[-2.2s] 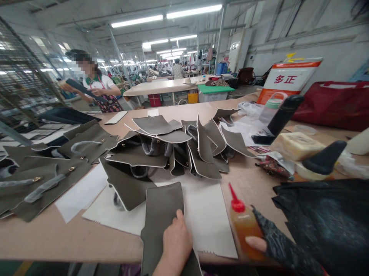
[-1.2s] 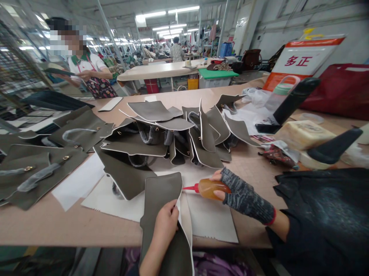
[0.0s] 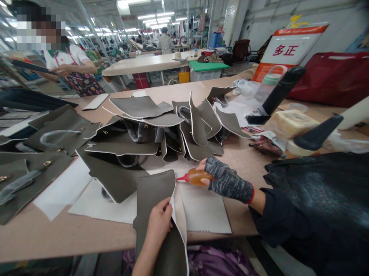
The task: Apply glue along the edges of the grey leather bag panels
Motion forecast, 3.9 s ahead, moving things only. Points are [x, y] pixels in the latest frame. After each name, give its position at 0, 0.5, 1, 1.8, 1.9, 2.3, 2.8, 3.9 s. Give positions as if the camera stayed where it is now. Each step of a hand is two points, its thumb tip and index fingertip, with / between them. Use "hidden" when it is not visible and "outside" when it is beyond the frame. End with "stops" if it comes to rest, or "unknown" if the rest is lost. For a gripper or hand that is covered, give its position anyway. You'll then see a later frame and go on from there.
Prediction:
amber glue bottle with red nozzle: [198, 178] [198, 178] [201, 184] [212, 202] [213, 204] [219, 217] [225, 225] [222, 213]
left hand: [171, 204]/[173, 198] [172, 205]/[174, 198] [170, 204]/[173, 199] [175, 206]/[174, 199] [176, 206]/[174, 199] [177, 209]/[173, 199] stops
right hand: [203, 180]/[198, 170] [204, 180]/[198, 169] [206, 183]/[201, 174] [217, 201]/[211, 189] [219, 204]/[212, 191] [226, 218]/[218, 205] [230, 225]/[221, 210] [227, 211]/[219, 199]

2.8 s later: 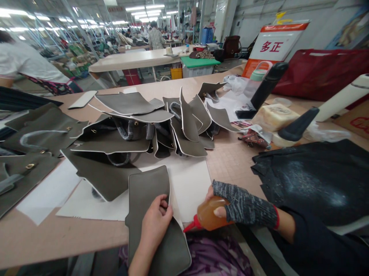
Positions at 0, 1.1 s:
amber glue bottle with red nozzle: [213, 214] [211, 203]
right hand: [217, 214]/[210, 201] [215, 202]/[208, 191]

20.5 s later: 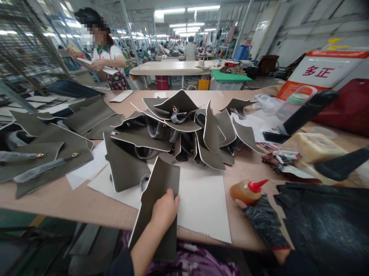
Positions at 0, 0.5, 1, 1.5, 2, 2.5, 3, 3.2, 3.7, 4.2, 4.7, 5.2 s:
amber glue bottle with red nozzle: [245, 192] [230, 214] [212, 195] [202, 182] [201, 179] [201, 177] [202, 184] [203, 189] [205, 203] [204, 194] [205, 213] [206, 224]
left hand: [176, 197]/[172, 198] [169, 197]/[173, 195] [174, 189]/[176, 187] [174, 187]/[177, 184] stops
right hand: [239, 199]/[253, 186] [237, 222]/[227, 197] [217, 196]/[215, 185] [207, 185]/[204, 173] [204, 180]/[202, 169] [206, 180]/[202, 169] [206, 183]/[203, 174] [207, 188]/[204, 178] [210, 202]/[205, 192] [209, 194]/[206, 182] [211, 212]/[204, 199] [213, 225]/[205, 210]

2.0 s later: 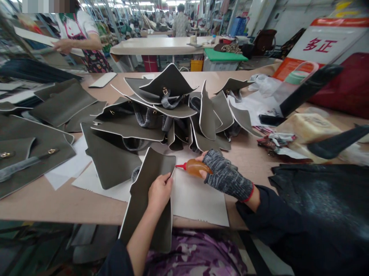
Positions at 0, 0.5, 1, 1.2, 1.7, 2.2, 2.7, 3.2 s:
amber glue bottle with red nozzle: [197, 169] [197, 167] [198, 174] [200, 179] [202, 195] [201, 184] [203, 204] [204, 216]
right hand: [201, 170]/[198, 159] [202, 169]/[198, 158] [203, 173]/[199, 164] [204, 178]/[200, 167] [208, 193]/[202, 182] [207, 184]/[203, 172] [210, 203]/[201, 190] [212, 216]/[203, 202]

